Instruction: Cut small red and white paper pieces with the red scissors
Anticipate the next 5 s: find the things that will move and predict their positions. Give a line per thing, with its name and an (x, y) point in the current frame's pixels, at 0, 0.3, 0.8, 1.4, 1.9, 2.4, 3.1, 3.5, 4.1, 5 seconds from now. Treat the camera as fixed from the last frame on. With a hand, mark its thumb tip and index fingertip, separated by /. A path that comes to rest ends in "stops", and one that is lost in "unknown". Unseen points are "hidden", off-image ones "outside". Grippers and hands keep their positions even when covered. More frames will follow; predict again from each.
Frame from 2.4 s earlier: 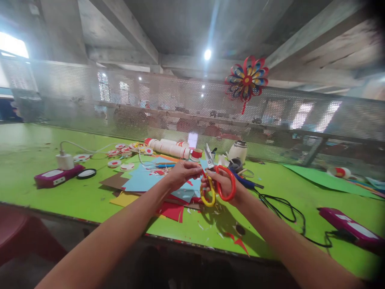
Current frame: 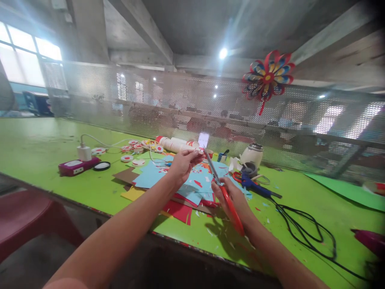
scissors with red and yellow handles: (223, 190) (223, 190) (222, 189) (222, 188) (223, 189) (223, 189) (226, 185) (238, 183) (240, 183) (231, 187)
small red and white paper piece: (201, 151) (202, 151) (201, 152) (201, 151) (201, 152) (201, 152) (205, 155) (223, 177) (225, 180) (205, 154)
left hand: (200, 152)/(200, 153) (201, 152)/(201, 153) (202, 152)/(200, 154) (201, 152)/(201, 153) (201, 151)/(202, 153) (202, 151)/(201, 153) (206, 155)/(205, 157) (222, 178)/(222, 182) (223, 183)/(226, 181) (205, 154)/(206, 155)
right hand: (212, 185)/(214, 187) (211, 186)/(213, 189) (212, 186)/(214, 190) (213, 186)/(214, 191) (212, 186)/(213, 189) (212, 186)/(213, 190) (216, 181)/(218, 187) (227, 177)/(222, 174) (226, 180)/(224, 174) (218, 181)/(218, 177)

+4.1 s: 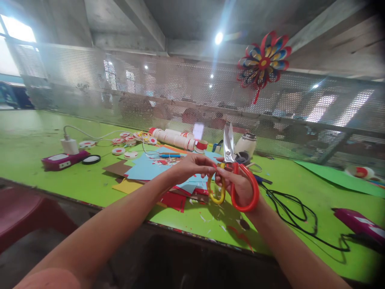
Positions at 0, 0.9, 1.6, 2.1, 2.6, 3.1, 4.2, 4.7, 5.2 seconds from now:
scissors with red and yellow handles: (232, 170) (223, 175) (218, 177) (218, 176) (218, 177) (218, 176) (218, 177) (218, 177) (228, 168)
small red and white paper piece: (217, 168) (198, 143) (195, 142) (194, 142) (194, 142) (195, 143) (194, 143) (193, 143) (198, 144)
left hand: (215, 171)/(218, 169) (197, 143)/(198, 144) (195, 143)/(197, 144) (195, 143)/(195, 144) (195, 143)/(195, 144) (195, 144)/(195, 144) (195, 144)/(195, 144) (194, 145)/(194, 145) (198, 146)/(197, 147)
right hand: (218, 168)/(216, 162) (210, 169)/(211, 165) (206, 172)/(206, 176) (206, 172)/(206, 176) (207, 172)/(206, 176) (206, 172)/(206, 176) (206, 172)/(206, 177) (206, 172)/(207, 180) (217, 165)/(219, 169)

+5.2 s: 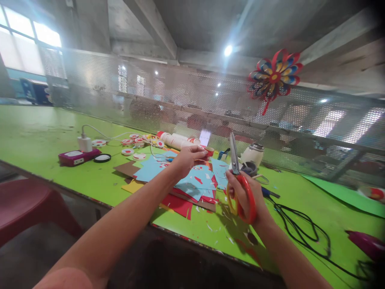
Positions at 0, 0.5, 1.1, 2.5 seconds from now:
small red and white paper piece: (208, 152) (228, 175) (226, 176) (205, 151)
left hand: (208, 154)/(207, 155) (225, 176)/(227, 175) (224, 175)/(223, 174) (205, 148)/(204, 151)
right hand: (227, 174)/(228, 178) (231, 174)/(224, 171) (230, 177)/(229, 169) (223, 177)/(221, 181)

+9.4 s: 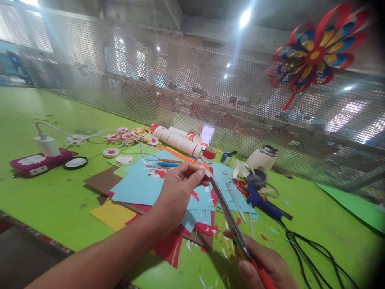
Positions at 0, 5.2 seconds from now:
scissors with red and yellow handles: (240, 242) (246, 248)
right hand: (238, 262)/(223, 233) (245, 270)/(224, 241)

